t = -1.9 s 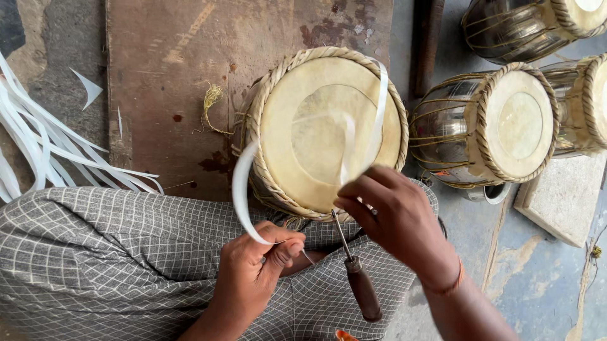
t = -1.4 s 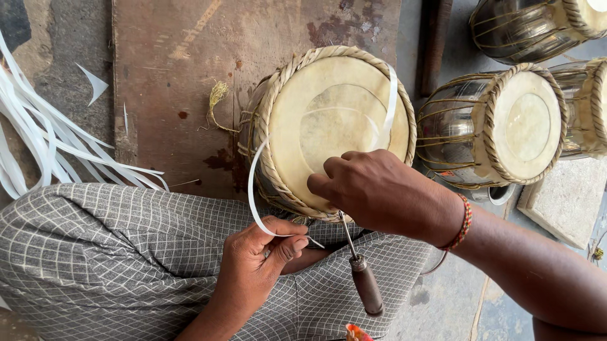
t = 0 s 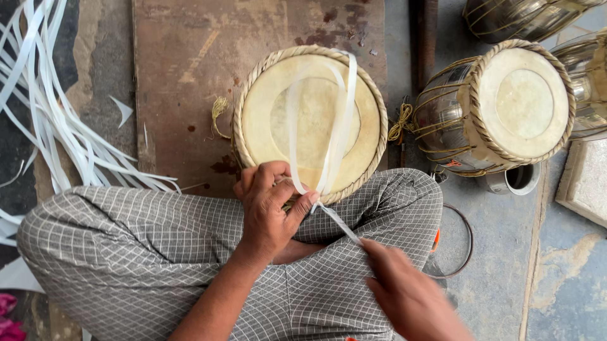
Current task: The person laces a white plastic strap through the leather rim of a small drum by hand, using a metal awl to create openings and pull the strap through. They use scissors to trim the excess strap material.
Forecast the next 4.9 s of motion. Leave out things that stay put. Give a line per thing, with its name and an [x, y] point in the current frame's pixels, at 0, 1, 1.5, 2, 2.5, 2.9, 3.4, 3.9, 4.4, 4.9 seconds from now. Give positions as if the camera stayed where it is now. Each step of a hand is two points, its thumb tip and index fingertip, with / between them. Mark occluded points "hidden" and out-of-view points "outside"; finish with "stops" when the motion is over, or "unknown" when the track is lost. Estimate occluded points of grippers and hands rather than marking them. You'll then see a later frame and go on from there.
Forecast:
white plastic strap: [327, 175] [321, 178] [316, 187] [321, 202] [326, 213] [326, 217] [324, 206] [328, 199] [347, 180] [360, 125]
metal awl with wooden handle: [368, 250] [345, 298] [345, 298] [345, 298] [345, 298] [345, 298] [345, 298] [450, 214] [365, 143] [337, 102]
left hand: [320, 197]/[307, 190] [316, 196]/[309, 189] [310, 193]/[303, 188] [307, 226]/[307, 205] [316, 226]/[309, 212] [312, 223]/[310, 217] [316, 223]/[309, 213] [318, 217]/[310, 204] [316, 224]/[311, 219] [316, 222]/[312, 219]
right hand: [372, 283]/[368, 244] [353, 267]/[356, 268] [350, 239]/[342, 232] [417, 251]/[383, 243] [330, 249]/[333, 267] [331, 254]/[339, 273] [380, 331]/[386, 325] [523, 254]/[485, 216] [479, 130]/[444, 115] [323, 111]/[346, 96]

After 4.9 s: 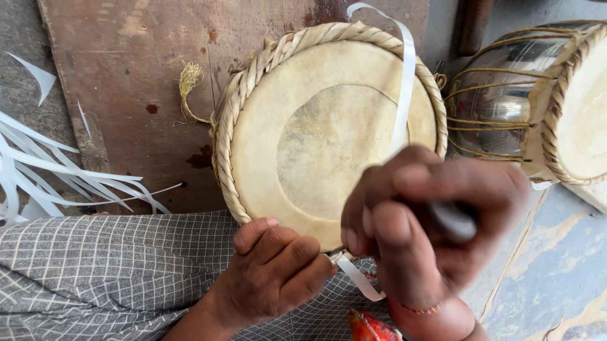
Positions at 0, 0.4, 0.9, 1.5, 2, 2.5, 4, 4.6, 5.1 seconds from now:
white plastic strap: [398, 137] [396, 140] [370, 223] [402, 133] [346, 215] [337, 210] [337, 242] [341, 223] [345, 230]
metal awl with wooden handle: [432, 223] [467, 240] [422, 207] [435, 221] outside [378, 270] [399, 300] [506, 312] [486, 300]
left hand: [331, 268]/[327, 266] [339, 263]/[326, 260] [323, 277]/[324, 276] [330, 267]/[327, 266] [324, 232]/[327, 222] [319, 219]/[319, 205] [317, 263]/[313, 263] [335, 260]/[325, 244] [343, 267]/[331, 248]
right hand: [397, 226]/[434, 182] [457, 230]/[474, 188] [527, 238]/[521, 220] [400, 218]/[422, 176] outside [349, 240]/[362, 221] [378, 309]/[377, 296] [603, 320]/[601, 279] [556, 293]/[606, 279]

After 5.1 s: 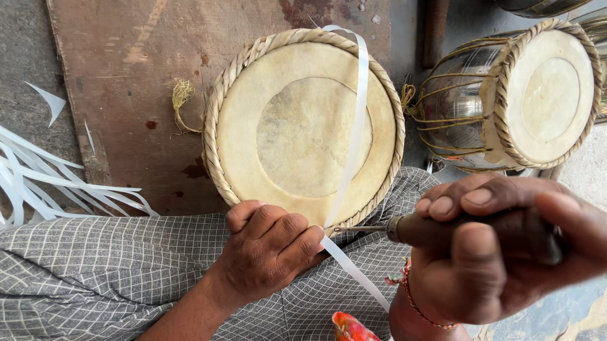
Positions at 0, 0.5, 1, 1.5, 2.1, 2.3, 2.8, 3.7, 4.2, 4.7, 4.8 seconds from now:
small drum with braided leather rim: [303, 131] [305, 136] [304, 127] [304, 128] [306, 116] [302, 128] [304, 131] [302, 127] [300, 125] [299, 135] [298, 134]
white plastic strap: [330, 220] [333, 244] [328, 212] [327, 211] [334, 255] [328, 228] [327, 210] [325, 210] [329, 208] [328, 218] [327, 218]
metal awl with wooden handle: [432, 230] [359, 145] [432, 208] [395, 220] [261, 158] [368, 225] [394, 305] [396, 235] [382, 187] [381, 175] [375, 174]
left hand: [330, 255]/[318, 237] [338, 255]/[321, 230] [326, 234]/[314, 222] [324, 241]/[318, 224] [329, 241]/[338, 214] [327, 231]/[321, 217] [325, 227]/[323, 222] [317, 226]/[319, 221] [333, 256]/[313, 230] [315, 250]/[312, 240] [311, 249]/[311, 240]
right hand: [496, 229]/[536, 215] [346, 119]/[370, 94] [468, 184]/[513, 132] [418, 184]/[469, 156] [240, 145]/[233, 127] [316, 178]/[340, 163] [406, 339]/outside [394, 197]/[456, 158] [403, 130]/[447, 100] [402, 118]/[437, 94] [392, 117]/[427, 93]

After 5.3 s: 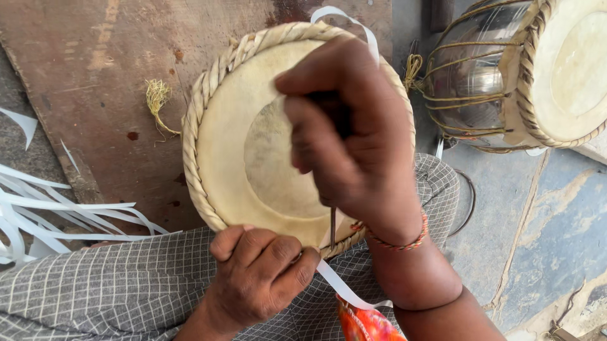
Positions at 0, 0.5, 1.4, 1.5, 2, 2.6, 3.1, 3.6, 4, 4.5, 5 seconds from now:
small drum with braided leather rim: [280, 142] [292, 117] [295, 115] [295, 116] [278, 91] [293, 84] [279, 75] [280, 77] [279, 85] [261, 89] [258, 89]
white plastic strap: [326, 271] [329, 216] [326, 216] [326, 216] [322, 120] [323, 184] [316, 164] [317, 150] [334, 147] stops
metal awl with wooden handle: [332, 194] [383, 178] [404, 185] [399, 190] [286, 192] outside [415, 215] [346, 242] [348, 251] [354, 240] [356, 220]
left hand: [316, 262]/[311, 256] [321, 247]/[315, 237] [328, 252]/[313, 241] [326, 250]/[312, 240] [315, 244]/[294, 217] [323, 203]/[325, 189] [338, 175]/[309, 161] [307, 171]/[315, 160] [331, 175]/[335, 159] [336, 170]/[342, 157] [333, 170]/[335, 153]
right hand: [297, 104]/[299, 87] [437, 69]/[431, 75] [453, 127]/[471, 118] [443, 141]/[464, 133] [274, 152]/[256, 142] outside [430, 240]/[429, 222] [346, 269]/[351, 221] [342, 282]/[355, 221] [335, 260]/[360, 216] [349, 239]/[350, 196]

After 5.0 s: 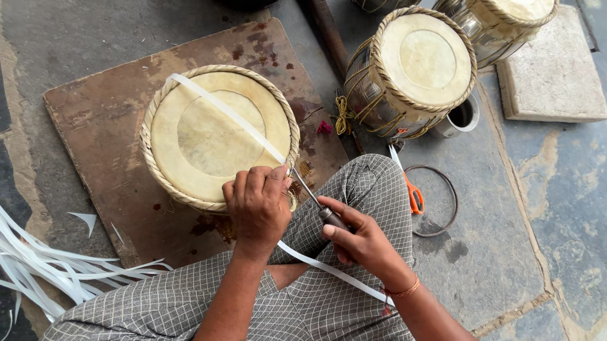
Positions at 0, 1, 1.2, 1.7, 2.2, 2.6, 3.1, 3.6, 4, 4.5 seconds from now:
white plastic strap: [282, 160] [283, 152] [284, 152] [284, 152] [286, 152] [287, 151] [285, 164] [278, 192] [272, 195] [266, 196]
metal awl with wooden handle: [328, 216] [329, 223] [340, 217] [352, 222] [333, 215] [307, 202] [312, 167] [290, 152] [308, 187] [305, 225]
left hand: [289, 177]/[285, 164] [291, 172]/[287, 158] [292, 172]/[287, 159] [292, 171]/[286, 158] [295, 171]/[290, 157] [297, 170]/[291, 157] [292, 182]/[287, 172] [292, 210]/[275, 199] [285, 216]/[269, 209] [263, 196]/[252, 207]
right hand: [326, 231]/[320, 201] [329, 217]/[318, 192] [331, 213]/[327, 178] [329, 214]/[321, 176] [352, 206]/[343, 173] [342, 186]/[327, 157] [349, 167]/[333, 153] [352, 191]/[324, 178] [346, 244]/[329, 215] [309, 239]/[295, 221]

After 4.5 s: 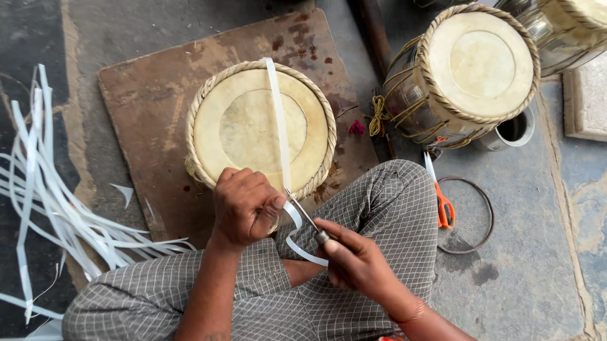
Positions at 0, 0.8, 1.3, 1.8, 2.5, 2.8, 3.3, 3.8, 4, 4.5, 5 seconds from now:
white plastic strap: [288, 194] [302, 178] [319, 196] [283, 219] [287, 178] [287, 176] [287, 179] [289, 184] [288, 174] [301, 195] [300, 195]
metal awl with wooden handle: [322, 238] [373, 328] [373, 328] [373, 328] [331, 256] [324, 247] [321, 237] [360, 315] stops
left hand: [285, 194]/[274, 202] [285, 173]/[286, 168] [317, 204]/[316, 195] [305, 221]/[311, 206] [282, 185]/[267, 188] [281, 177]/[269, 183] [297, 184]/[283, 180] [290, 185]/[284, 182] [287, 183]/[282, 181] [285, 190]/[286, 182] [290, 200]/[281, 187]
right hand: [327, 240]/[316, 220] [337, 207]/[321, 209] [343, 211]/[335, 215] [321, 246]/[317, 244] [340, 233]/[343, 214] [317, 247]/[319, 209] [321, 242]/[313, 221] [332, 251]/[329, 240] [299, 202]/[298, 190] outside [340, 209]/[345, 220]

